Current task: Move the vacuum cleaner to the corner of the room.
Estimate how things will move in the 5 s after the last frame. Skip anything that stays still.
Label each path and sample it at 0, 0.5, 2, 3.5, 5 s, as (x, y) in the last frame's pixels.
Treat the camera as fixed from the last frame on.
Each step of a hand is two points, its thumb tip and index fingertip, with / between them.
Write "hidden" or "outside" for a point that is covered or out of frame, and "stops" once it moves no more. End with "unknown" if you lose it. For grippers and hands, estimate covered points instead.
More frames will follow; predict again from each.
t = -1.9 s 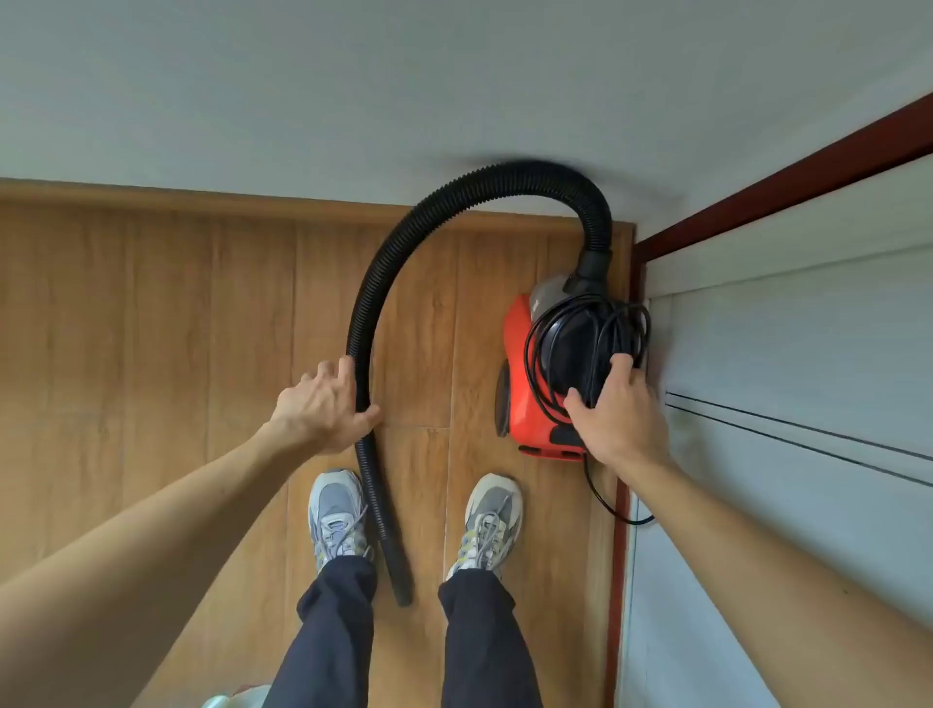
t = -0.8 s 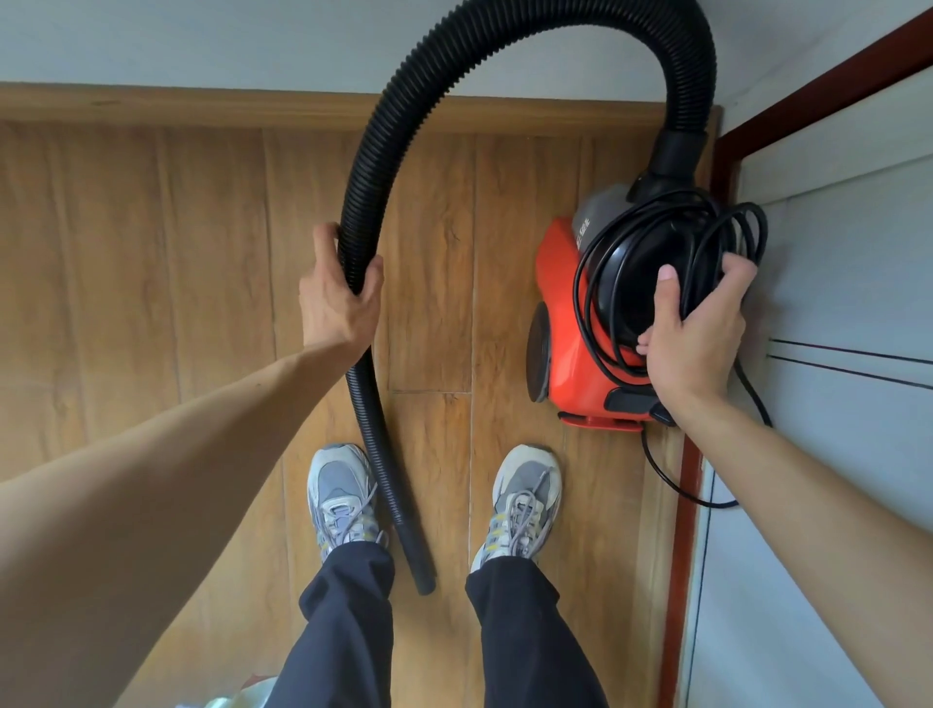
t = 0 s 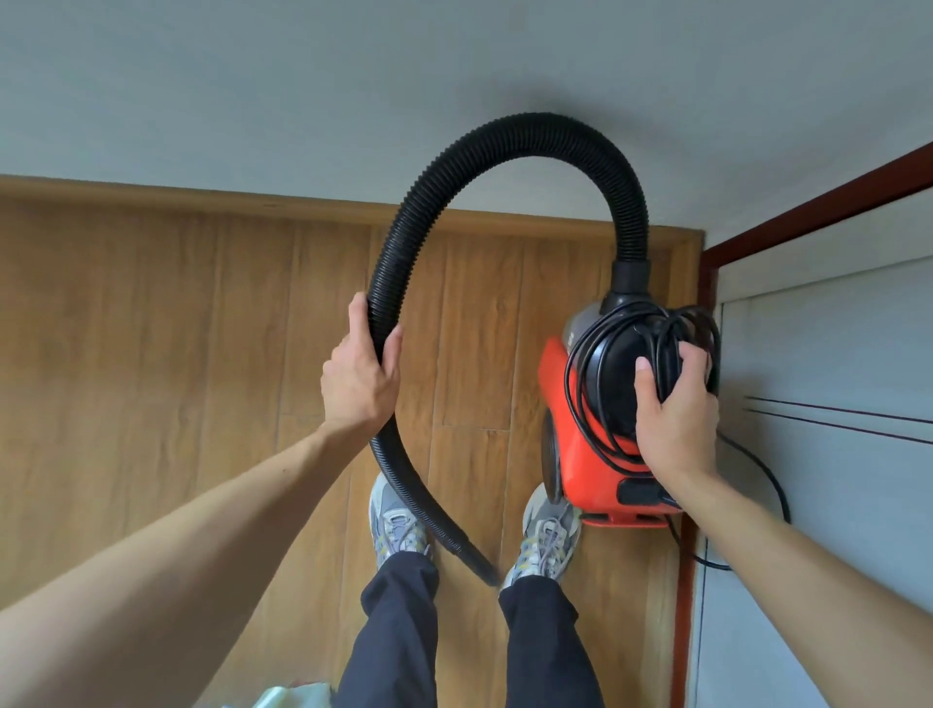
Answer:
red canister vacuum cleaner: (615, 416) (566, 414) hidden hidden hidden
black ribbed vacuum hose: (411, 222) (100, 220) hidden hidden hidden
left hand: (395, 325)/(367, 297) (213, 370)/(162, 352) unknown
right hand: (649, 357)/(673, 344) (558, 331)/(575, 299) unknown

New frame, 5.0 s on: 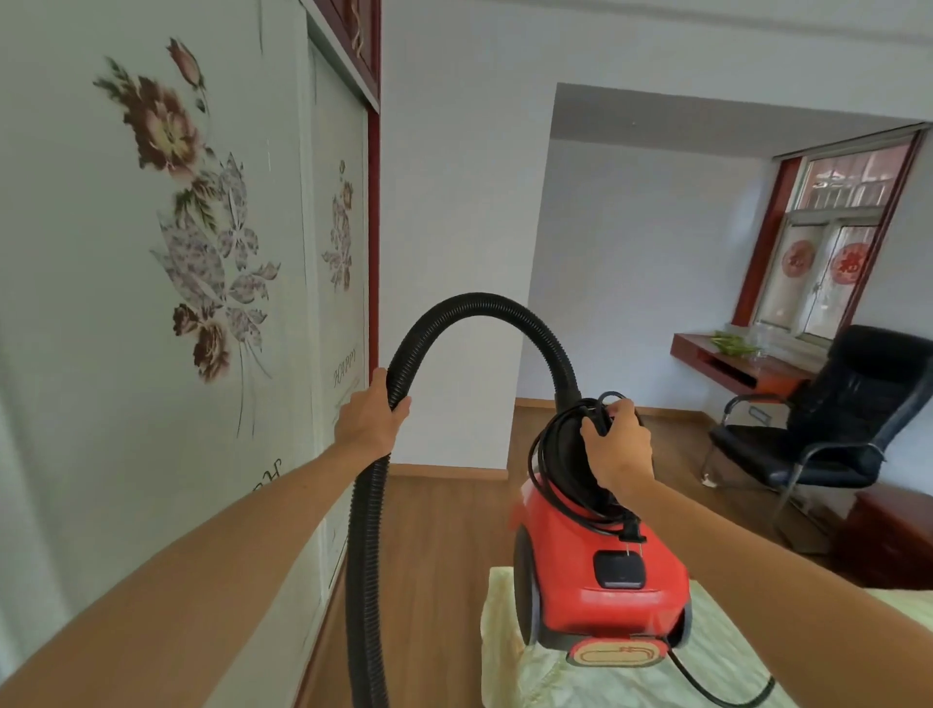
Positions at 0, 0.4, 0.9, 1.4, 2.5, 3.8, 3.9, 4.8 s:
red canister vacuum cleaner: (595, 552) (557, 449) (520, 402) (486, 365) (517, 327) (588, 324) (594, 326) (645, 332)
black ribbed vacuum hose: (405, 358) (414, 315) (403, 302) (400, 283) (457, 271) (555, 274) (563, 275) (618, 284)
black power plug with cord: (631, 531) (579, 436) (538, 395) (503, 357) (529, 321) (598, 320) (605, 321) (655, 329)
left hand: (408, 396)/(389, 386) (418, 338)/(403, 332) (404, 321)/(394, 320) (400, 297)/(394, 296) (457, 283)/(450, 283) (553, 283)/(550, 282) (560, 285)/(557, 283) (616, 290)/(612, 290)
right hand: (589, 420)/(603, 414) (550, 361)/(562, 358) (517, 335)/(524, 332) (492, 310)/(497, 309) (519, 290)/(524, 289) (599, 291)/(608, 292) (606, 293)/(614, 294) (658, 304)/(667, 305)

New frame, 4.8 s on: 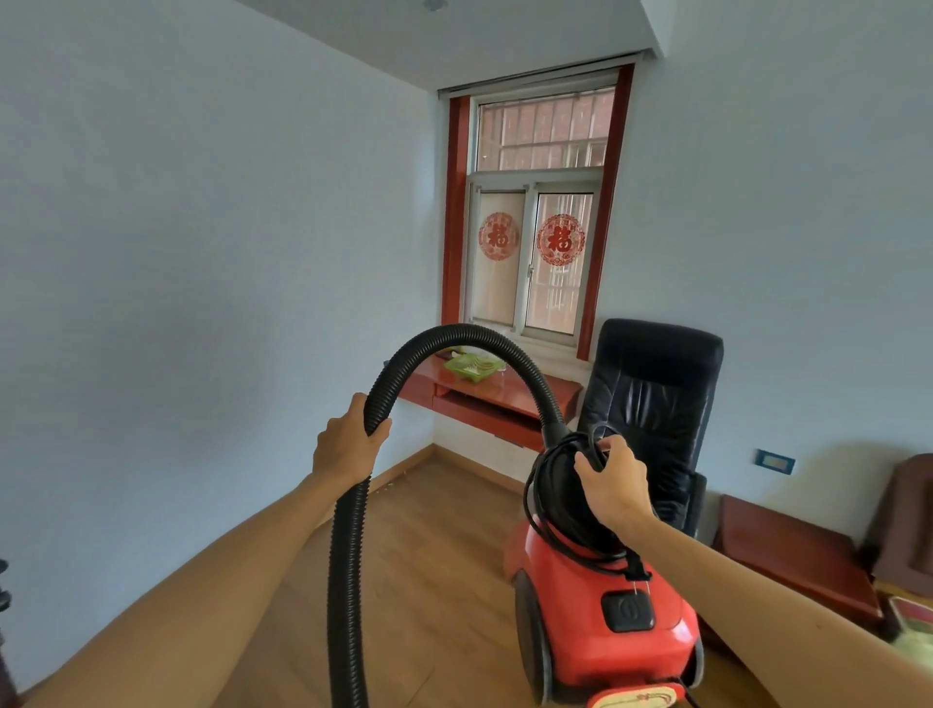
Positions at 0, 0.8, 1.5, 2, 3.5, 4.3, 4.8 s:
red canister vacuum cleaner: (598, 587) (537, 445) (514, 406) (468, 437) (443, 566) (438, 587) (438, 595)
black ribbed vacuum hose: (385, 387) (414, 341) (396, 354) (359, 404) (357, 571) (357, 583) (353, 591)
black power plug with cord: (636, 571) (558, 439) (527, 402) (482, 429) (462, 565) (456, 586) (457, 596)
left hand: (389, 417)/(370, 414) (416, 357)/(404, 356) (404, 367)/(393, 369) (370, 410)/(359, 413) (370, 586)/(358, 586) (368, 598)/(356, 599) (363, 605)/(348, 607)
right hand: (579, 453)/(596, 444) (535, 380)/(545, 378) (498, 372)/(502, 371) (454, 407)/(456, 405) (431, 554)/(434, 553) (427, 571)/(430, 572) (429, 582)/(432, 583)

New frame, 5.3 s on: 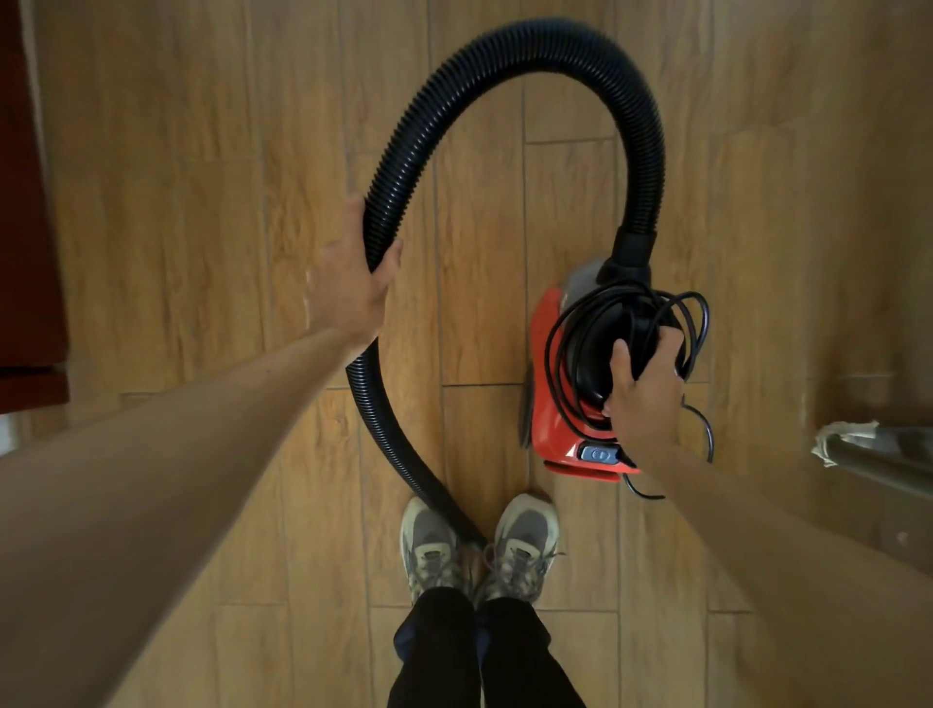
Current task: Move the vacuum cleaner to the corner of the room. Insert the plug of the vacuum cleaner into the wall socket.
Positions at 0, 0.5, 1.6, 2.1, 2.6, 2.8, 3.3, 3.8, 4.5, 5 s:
black ribbed vacuum hose: (401, 163) (395, 189) hidden hidden hidden hidden hidden hidden (446, 220) (446, 220)
left hand: (394, 238)/(371, 206) (398, 272)/(366, 245) unknown
right hand: (622, 342)/(638, 338) (612, 359)/(656, 342) unknown

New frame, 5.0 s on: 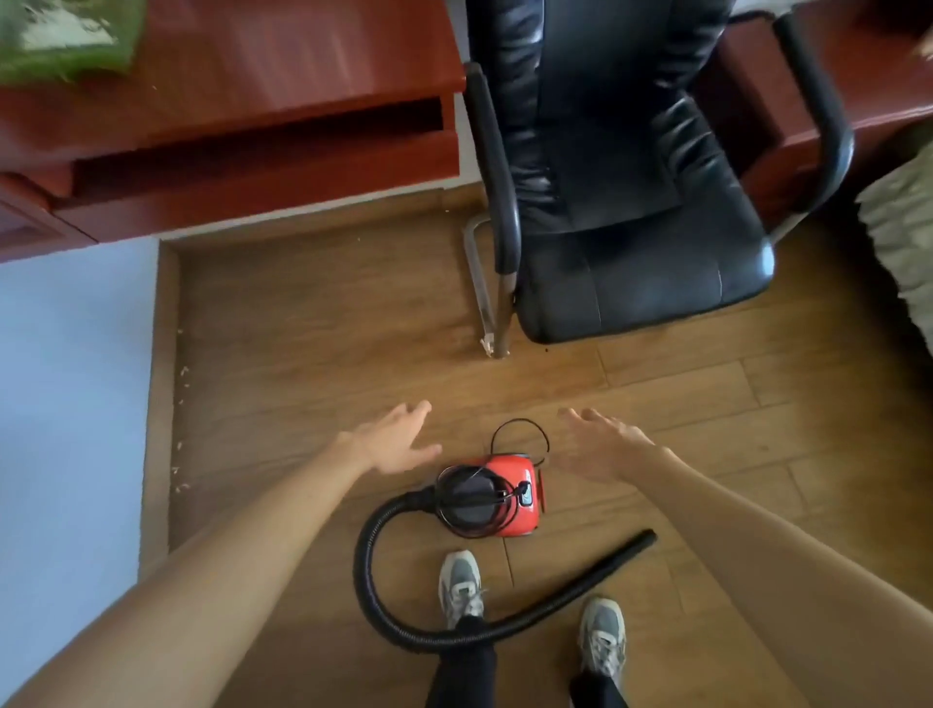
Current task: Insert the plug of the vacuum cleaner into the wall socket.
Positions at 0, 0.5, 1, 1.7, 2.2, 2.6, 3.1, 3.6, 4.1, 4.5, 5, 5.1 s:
black power plug with cord: (522, 488) (522, 488) (522, 488) (521, 486) (550, 438) (628, 387) outside hidden hidden hidden hidden hidden
left hand: (443, 446)/(426, 410) (463, 521)/(450, 497) (454, 522)/(454, 492) (433, 500)/(437, 492) (445, 478)/(457, 474) (515, 442)/(524, 438) (735, 358)/(729, 353) outside unknown
right hand: (546, 455)/(559, 408) (522, 553)/(535, 521) (504, 550)/(516, 532) (513, 488)/(513, 499) (540, 438)/(533, 452) (618, 388)/(613, 390) outside unknown

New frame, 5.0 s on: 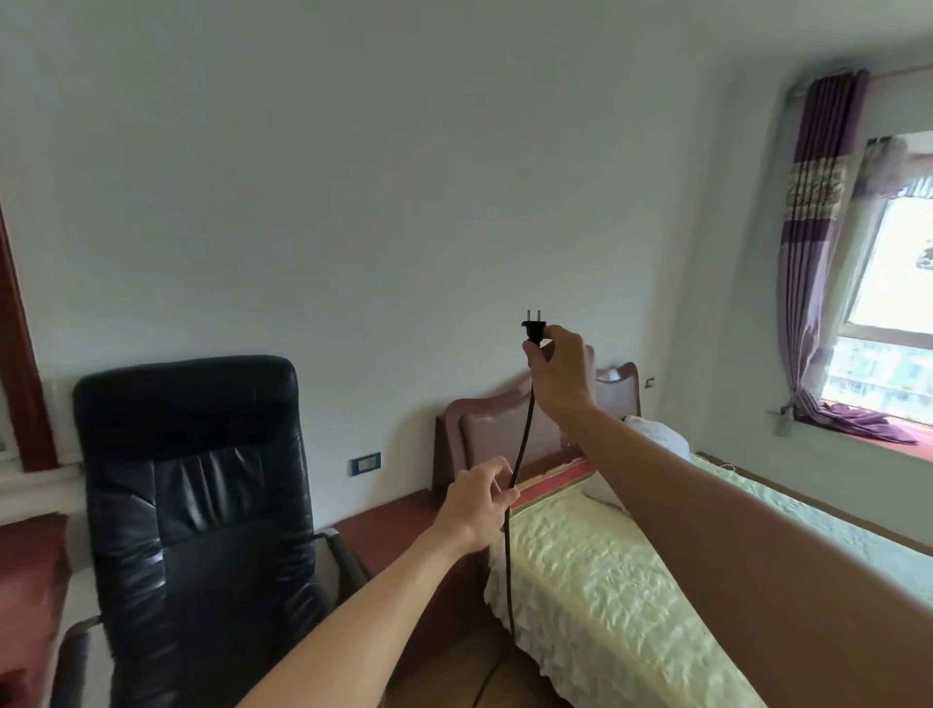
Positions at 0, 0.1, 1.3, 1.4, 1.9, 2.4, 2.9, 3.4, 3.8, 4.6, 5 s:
black power plug with cord: (535, 328) (551, 328) (551, 305) (544, 304) (501, 312) (460, 330) (426, 361) (400, 401) (386, 433) (375, 460) (375, 461)
left hand: (514, 488)/(509, 487) (537, 480)/(533, 481) (539, 397)/(538, 397) (532, 393)/(531, 392) (491, 385)/(490, 386) (463, 393)/(463, 394) (428, 418)/(428, 415) (400, 450)/(398, 452) (389, 477)/(386, 479) (389, 505)/(387, 506) (389, 504)/(387, 506)
right hand: (533, 341)/(533, 337) (554, 339)/(552, 337) (553, 311)/(550, 307) (546, 310)/(543, 307) (504, 317)/(500, 315) (463, 334)/(459, 333) (428, 364)/(426, 363) (400, 404)/(399, 405) (386, 437)/(385, 439) (376, 465)/(374, 467) (374, 467)/(373, 468)

